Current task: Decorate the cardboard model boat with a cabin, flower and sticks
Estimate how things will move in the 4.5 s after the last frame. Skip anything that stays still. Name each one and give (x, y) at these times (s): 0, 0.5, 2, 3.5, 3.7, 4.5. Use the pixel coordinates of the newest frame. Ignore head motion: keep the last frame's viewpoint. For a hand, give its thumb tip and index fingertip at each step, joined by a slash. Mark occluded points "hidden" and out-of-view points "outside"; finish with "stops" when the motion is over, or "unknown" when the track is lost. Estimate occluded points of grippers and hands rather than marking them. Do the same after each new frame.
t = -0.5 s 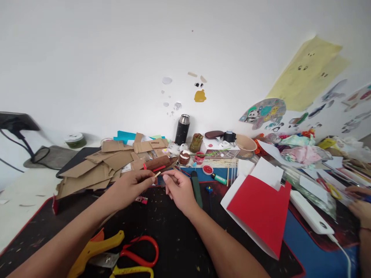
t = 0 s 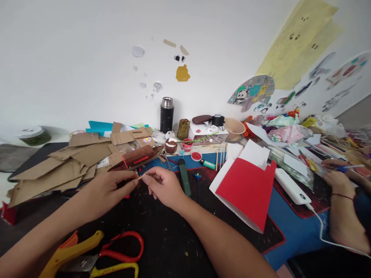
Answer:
thin wooden stick: (140, 178) (126, 165) (114, 158) (122, 164) (124, 166) (126, 171)
scissors with red and yellow handles: (101, 261) (101, 261) (153, 253) (148, 196) (147, 196) (145, 202)
right hand: (138, 177)/(142, 180) (115, 207)/(121, 207) outside/(155, 258) (117, 210)/(129, 195) (118, 210)/(131, 196) (121, 211)/(128, 200)

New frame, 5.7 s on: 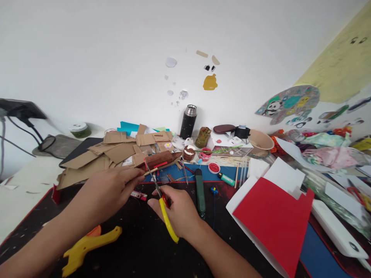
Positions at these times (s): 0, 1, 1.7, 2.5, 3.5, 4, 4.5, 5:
right hand: (145, 203)/(151, 200) (142, 205)/(151, 200) (139, 209)/(147, 197) (140, 208)/(149, 200) (143, 204)/(149, 196) (141, 207)/(148, 196) (147, 201)/(152, 201) (158, 195)/(157, 198)

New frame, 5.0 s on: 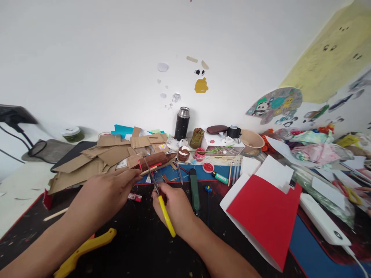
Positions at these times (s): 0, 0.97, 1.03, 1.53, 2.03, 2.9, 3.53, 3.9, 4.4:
thin wooden stick: (143, 174) (144, 169) (144, 168) (140, 174) (143, 171) (146, 170) (142, 176) (145, 172) (70, 200)
left hand: (134, 176)/(138, 179) (132, 174)/(136, 173) (131, 177)/(137, 176) (142, 181)/(123, 192) (140, 174)/(138, 181) (130, 180)/(139, 176) (145, 182)/(126, 192) (144, 176)/(140, 184) (128, 177)/(145, 167)

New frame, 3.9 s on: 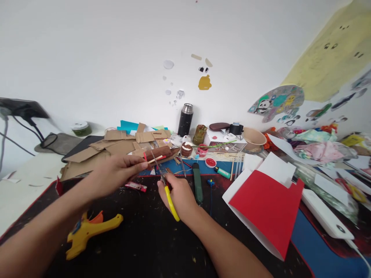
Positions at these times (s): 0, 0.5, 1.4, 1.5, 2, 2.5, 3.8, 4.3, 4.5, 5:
thin wooden stick: (151, 161) (83, 184) (78, 182) (78, 182) (81, 187) (149, 167) (81, 192) (150, 166) (151, 164) (75, 185)
left hand: (151, 165)/(146, 173) (135, 166)/(150, 158) (133, 167)/(151, 159) (133, 168)/(151, 160) (139, 170)/(151, 167) (148, 169)/(145, 179) (140, 170)/(152, 165) (153, 169)/(139, 183) (155, 166)/(138, 182) (132, 168)/(147, 164)
right hand: (159, 183)/(161, 187) (158, 184)/(164, 190) (155, 185)/(160, 189) (152, 185)/(158, 190) (148, 189)/(158, 193) (155, 188)/(157, 192) stops

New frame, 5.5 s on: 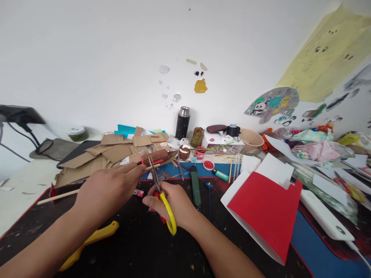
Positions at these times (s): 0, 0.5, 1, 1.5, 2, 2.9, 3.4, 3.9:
thin wooden stick: (70, 194) (74, 197) (111, 187) (145, 178) (64, 201) (68, 199) (61, 198) (146, 175)
scissors with red and yellow handles: (162, 195) (162, 195) (161, 199) (161, 205) (165, 194) (163, 195) (162, 200) (162, 201)
left hand: (132, 174)/(141, 173) (128, 182)/(147, 172) unknown
right hand: (138, 200)/(149, 200) (139, 195)/(151, 200) (149, 194)/(153, 200) (151, 194)/(153, 199) (154, 190)/(154, 194) (138, 196)/(150, 198) (148, 195)/(152, 203) (151, 193)/(153, 198)

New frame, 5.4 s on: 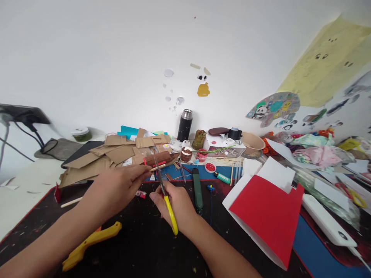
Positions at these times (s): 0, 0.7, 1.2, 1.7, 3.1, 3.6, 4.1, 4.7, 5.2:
thin wooden stick: (75, 202) (82, 182) (82, 184) (149, 173) (79, 190) (80, 192) (151, 175) (149, 179) (142, 164)
scissors with red and yellow handles: (166, 198) (164, 197) (165, 198) (165, 203) (165, 200) (164, 201) (164, 203) (165, 207) (167, 204)
left hand: (144, 173)/(147, 175) (133, 175)/(148, 167) (136, 175)/(148, 170) (147, 174)/(143, 185) (140, 179)/(150, 180) (148, 175)/(148, 179) (148, 176)/(140, 188) (151, 183)/(141, 191) (138, 162)/(136, 175)
right hand: (150, 195)/(155, 198) (140, 201)/(150, 197) (148, 196)/(156, 203) (152, 197)/(155, 201) (150, 197)/(154, 203) (151, 197)/(154, 202) (151, 197)/(154, 200) (152, 197)/(155, 203) (155, 195)/(156, 201)

